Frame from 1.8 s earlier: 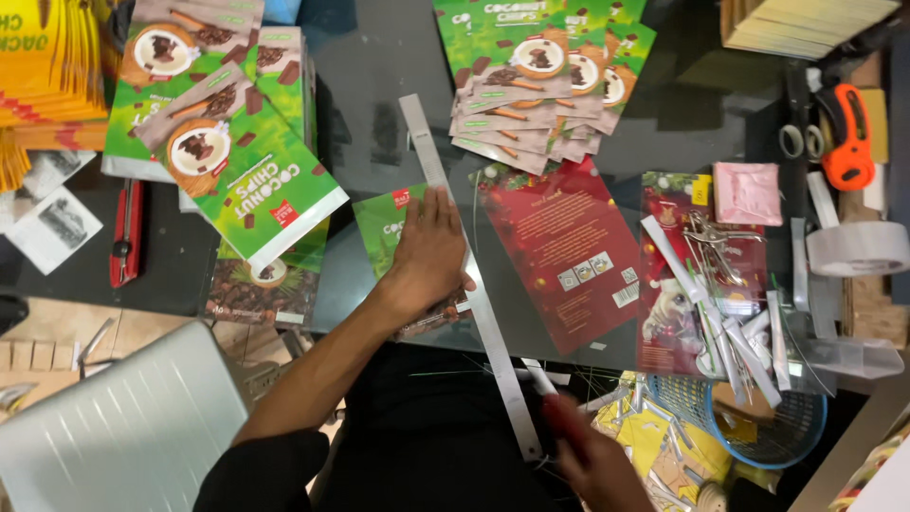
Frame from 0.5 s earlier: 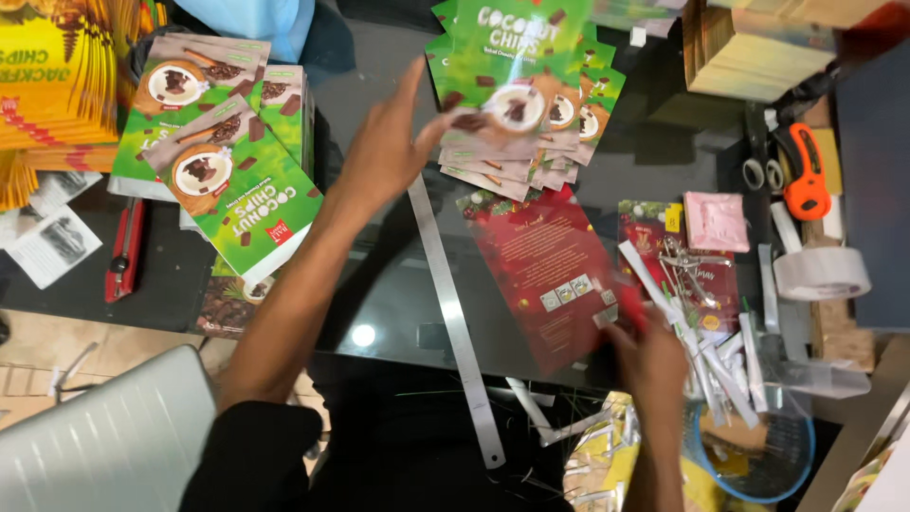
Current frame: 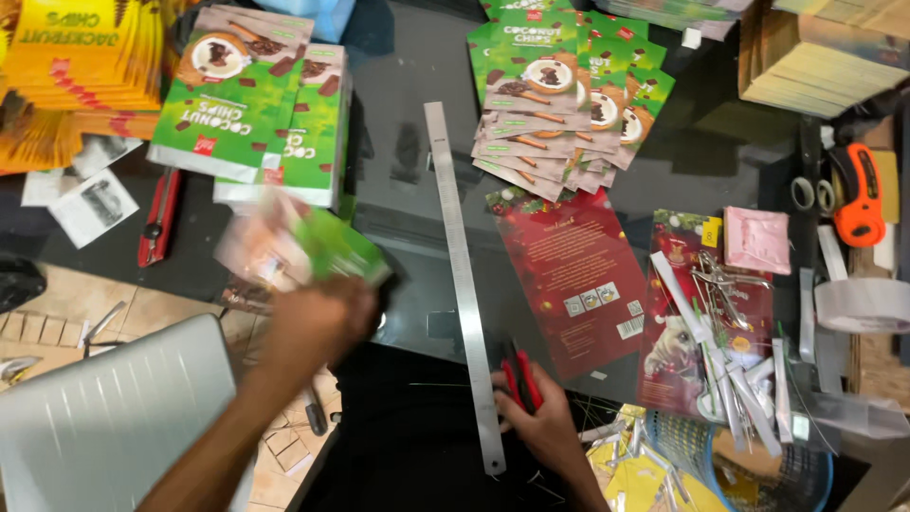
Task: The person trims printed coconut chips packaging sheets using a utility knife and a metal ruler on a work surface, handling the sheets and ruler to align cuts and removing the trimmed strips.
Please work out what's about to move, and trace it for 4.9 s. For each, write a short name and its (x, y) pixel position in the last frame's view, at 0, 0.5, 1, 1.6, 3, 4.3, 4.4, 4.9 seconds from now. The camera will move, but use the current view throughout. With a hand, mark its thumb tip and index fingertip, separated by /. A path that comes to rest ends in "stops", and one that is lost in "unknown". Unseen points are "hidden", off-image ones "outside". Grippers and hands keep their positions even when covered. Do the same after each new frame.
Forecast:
long metal ruler: (464, 287) (477, 302) (466, 284) (469, 281) (469, 282) (465, 283) (467, 281) (464, 275)
red utility knife with black slider: (522, 381) (547, 376) (530, 373) (537, 373) (506, 357) (524, 371) stops
green coconut chips pouch: (301, 253) (396, 276) (404, 262) (407, 260) (401, 272) (413, 268) stops
left hand: (365, 295)/(357, 298) (448, 266)/(453, 239) (469, 295)/(456, 221) (473, 296)/(457, 219) (471, 299)/(460, 221) (457, 269)/(454, 210) (467, 286)/(457, 209) (467, 293)/(454, 207)
right hand: (497, 394)/(500, 367) (509, 393)/(521, 378) (497, 380)/(512, 365) (506, 381)/(520, 373) (503, 390)/(504, 338) (502, 386)/(514, 364) stops

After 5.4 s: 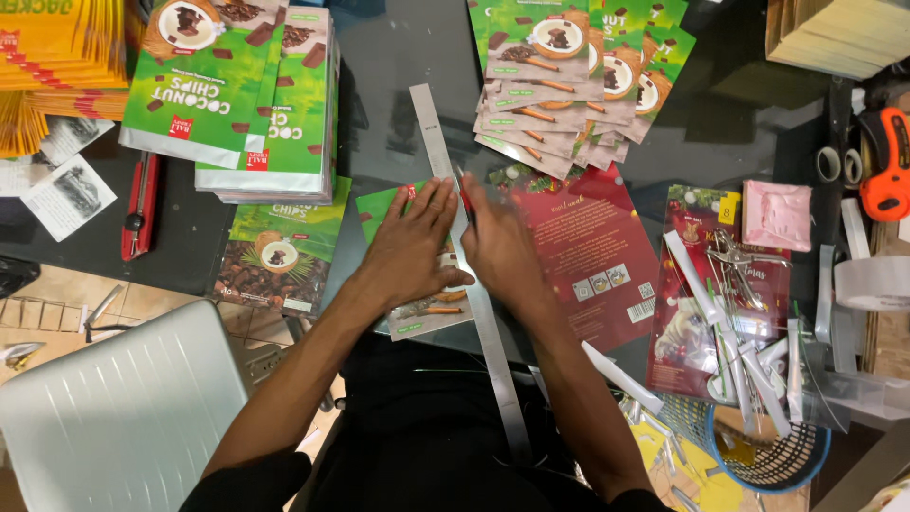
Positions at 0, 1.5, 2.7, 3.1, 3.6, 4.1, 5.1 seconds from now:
long metal ruler: (469, 273) (463, 271) (466, 268) (465, 265) (467, 269) (464, 267) (451, 286)
red utility knife with black slider: (466, 202) (525, 364) (472, 234) (514, 373) (519, 274) (497, 316) (773, 376)
green coconut chips pouch: (415, 259) (392, 270) (393, 267) (392, 269) (394, 272) (392, 270) (401, 276)
left hand: (476, 285)/(455, 198) (448, 262)/(457, 222) (479, 299)/(461, 219) (481, 297)/(459, 217) (481, 305)/(463, 220) (472, 290)/(461, 215) (439, 295)/(441, 237)
right hand: (469, 227)/(461, 181) (503, 380)/(516, 358) (475, 259)/(469, 212) (526, 411)/(514, 383) (513, 304)/(518, 246) (496, 354)/(494, 294) (724, 379)/(764, 361)

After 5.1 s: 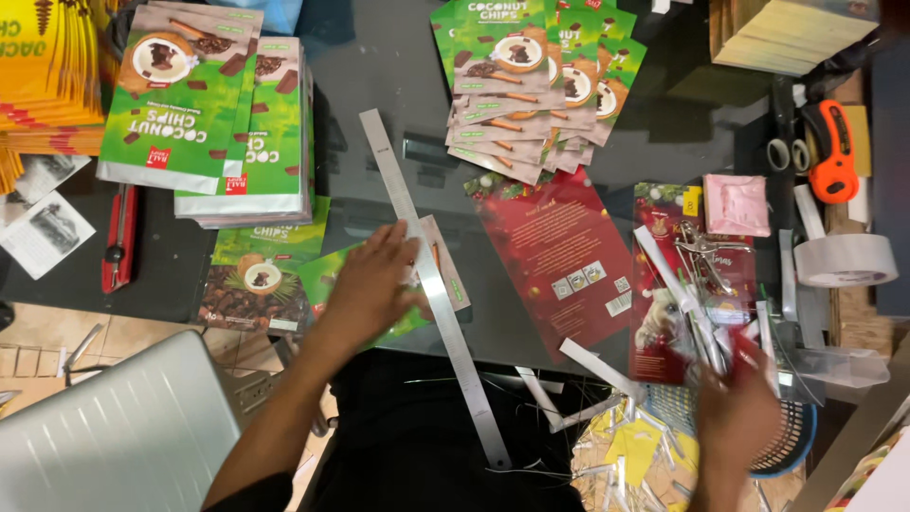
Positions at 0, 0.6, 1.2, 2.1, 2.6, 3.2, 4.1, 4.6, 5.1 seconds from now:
long metal ruler: (434, 290) (471, 285) (496, 282) (459, 270) (458, 268) (459, 268) (464, 276) stops
red utility knife with black slider: (745, 353) (565, 356) (595, 350) (529, 361) (527, 363) (468, 205) (637, 406) (515, 340) (519, 362)
green coconut chips pouch: (384, 284) (401, 361) (410, 298) (410, 264) (408, 265) (410, 264) (410, 265) (403, 265) (389, 328)
left hand: (423, 300)/(420, 244) (423, 370)/(419, 271) (353, 370)/(419, 347) (467, 282)/(446, 202) (467, 281)/(446, 201) (471, 286)/(446, 205) (481, 320)/(497, 277) (467, 294)/(416, 225) (428, 391)/(420, 358)
right hand: (701, 360)/(736, 339) (543, 385)/(547, 365) (564, 374)/(568, 363) (502, 375)/(513, 352) (503, 373)/(514, 350) (470, 234)/(470, 185) (616, 416)/(634, 392) (505, 356)/(520, 341) (515, 385)/(527, 379)

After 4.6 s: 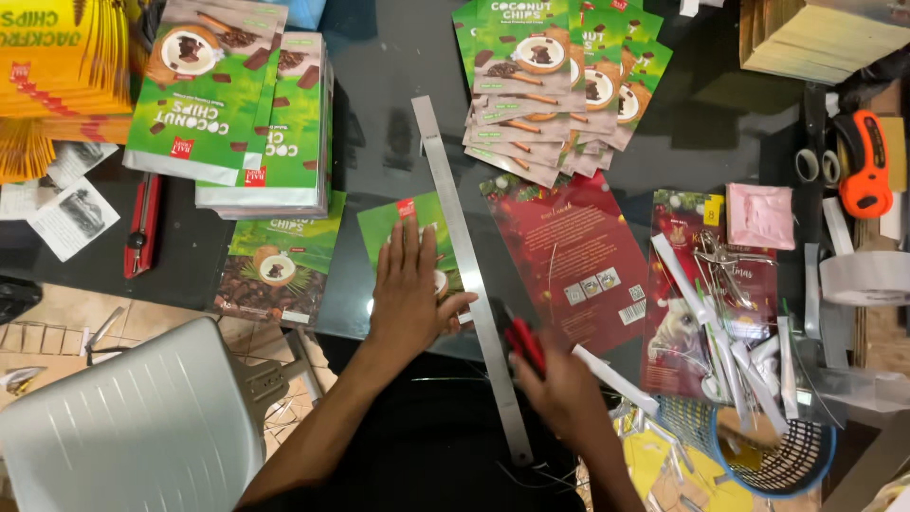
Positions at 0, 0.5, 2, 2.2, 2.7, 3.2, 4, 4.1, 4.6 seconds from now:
long metal ruler: (471, 282) (471, 282) (492, 291) (476, 289) (474, 281) (473, 278) (472, 274) (471, 276) (477, 280)
red utility knife with black slider: (525, 346) (528, 368) (577, 368) (552, 374) (547, 374) (540, 372) (550, 350) (530, 290) (475, 246)
green coconut chips pouch: (415, 266) (399, 328) (522, 59) stops
green coconut chips pouch: (192, 91) (192, 91) (381, 294) (399, 277) (405, 261) (403, 257) (405, 257) (404, 257) (399, 265)
left hand: (478, 297)/(429, 226) (435, 392)/(429, 359) (423, 297)/(438, 260) (444, 295)/(456, 233) (478, 288)/(456, 212) (476, 290)/(457, 209) (478, 290)/(457, 210) (482, 294)/(456, 215) (468, 248)/(463, 216)
right hand: (514, 361)/(529, 346) (523, 391)/(536, 386) (539, 389)/(553, 377) (519, 395)/(527, 371) (524, 388)/(529, 367) (519, 389)/(526, 366) (539, 361)/(542, 331) (517, 308)/(531, 267) (469, 275)/(471, 217)

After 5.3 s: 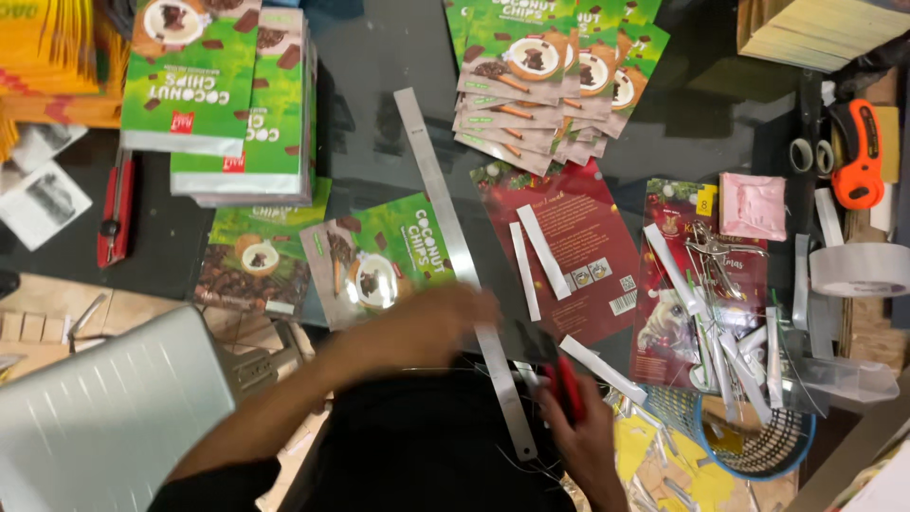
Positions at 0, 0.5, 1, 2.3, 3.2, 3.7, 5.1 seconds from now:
long metal ruler: (465, 274) (472, 286) (509, 278) (476, 275) (477, 271) (478, 269) (462, 267)
red utility knife with black slider: (562, 384) (534, 361) (582, 347) (530, 364) (537, 323) (487, 211) (736, 362)
green coconut chips pouch: (381, 262) (400, 268) (387, 274) (308, 277) stops
left hand: (449, 340)/(499, 323) (439, 247)/(426, 219) (365, 354)/(400, 334) (479, 288)/(467, 210) (480, 288)/(468, 209) (477, 266)/(469, 209) (476, 310)/(466, 233)
right hand: (543, 396)/(553, 372) (512, 375)/(520, 357) (559, 364)/(568, 340) (511, 374)/(519, 354) (530, 332)/(538, 306) (487, 245)/(478, 189) (695, 365)/(750, 361)

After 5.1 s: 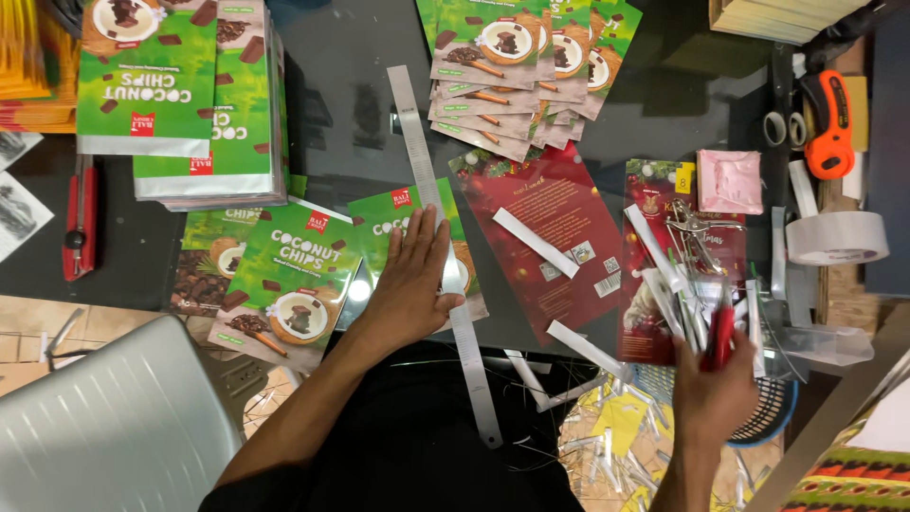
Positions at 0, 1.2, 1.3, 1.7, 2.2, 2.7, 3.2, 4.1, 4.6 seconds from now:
long metal ruler: (445, 257) (447, 261) (452, 259) (514, 252) (485, 242) (457, 258) (452, 250) stops
red utility knife with black slider: (718, 333) (497, 372) (512, 362) (605, 331) (569, 322) (519, 358) (515, 349) (475, 197) (474, 262)
green coconut chips pouch: (290, 283) (255, 290) (233, 291) (241, 287) stops
green coconut chips pouch: (418, 257) (417, 266) (417, 266) (451, 305) (395, 268) (401, 250) stops
left hand: (462, 300)/(446, 223) (394, 283)/(353, 225) (374, 290)/(335, 240) (501, 374)/(490, 332) (369, 273)/(309, 210) (434, 241)/(446, 196) (464, 285)/(444, 186) (468, 297)/(442, 186) (462, 297)/(441, 188)
right hand: (679, 339)/(732, 331) (485, 388)/(489, 365) (494, 376)/(504, 355) (584, 356)/(595, 326) (546, 347)/(562, 315) (499, 372)/(514, 340) (492, 369)/(511, 335) (469, 222)/(470, 165) (479, 287)/(468, 228)

